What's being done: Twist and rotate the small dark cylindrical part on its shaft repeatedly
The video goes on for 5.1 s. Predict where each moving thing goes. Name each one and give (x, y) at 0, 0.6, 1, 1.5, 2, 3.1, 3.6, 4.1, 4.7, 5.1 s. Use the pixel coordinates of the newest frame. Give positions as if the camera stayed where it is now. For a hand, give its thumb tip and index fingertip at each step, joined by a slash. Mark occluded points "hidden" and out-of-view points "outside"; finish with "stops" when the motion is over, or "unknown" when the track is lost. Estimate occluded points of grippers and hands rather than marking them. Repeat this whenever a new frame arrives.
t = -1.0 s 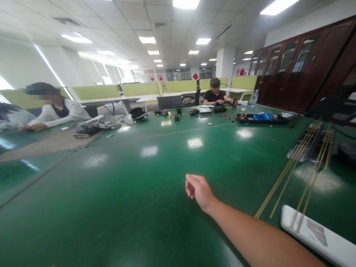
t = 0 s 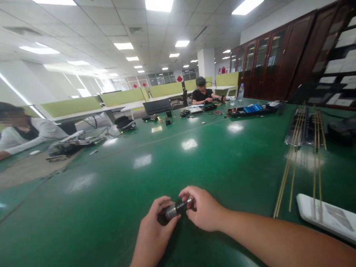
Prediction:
left hand: (176, 215)/(171, 202) (178, 215)/(176, 208) (178, 216)/(177, 209) (177, 219)/(177, 210) (177, 219)/(176, 210) (174, 218)/(173, 208) (174, 216)/(171, 207) stops
right hand: (192, 212)/(181, 199) (188, 214)/(180, 208) (186, 213)/(180, 210) (186, 214)/(181, 211) (185, 214)/(184, 212) (183, 209)/(185, 212) (183, 207)/(187, 212) (183, 206)/(186, 210) stops

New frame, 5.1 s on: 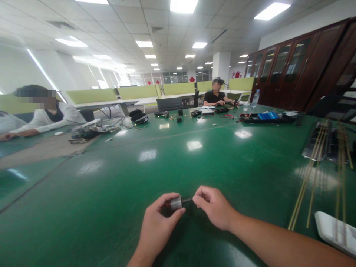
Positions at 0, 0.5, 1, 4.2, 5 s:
right hand: (194, 198)/(198, 205) (195, 194)/(199, 203) (196, 190)/(198, 202) (196, 259)/(178, 243) outside/(180, 252)

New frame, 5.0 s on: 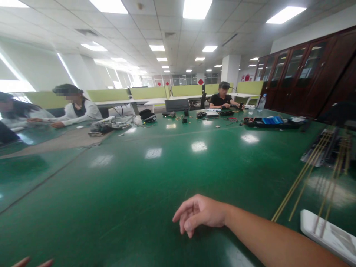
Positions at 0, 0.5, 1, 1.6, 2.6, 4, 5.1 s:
right hand: (186, 232)/(174, 224) (194, 200)/(187, 182) (192, 203)/(187, 193) (189, 203)/(185, 197) (188, 202)/(186, 199) (188, 200)/(188, 198) (189, 192)/(191, 194)

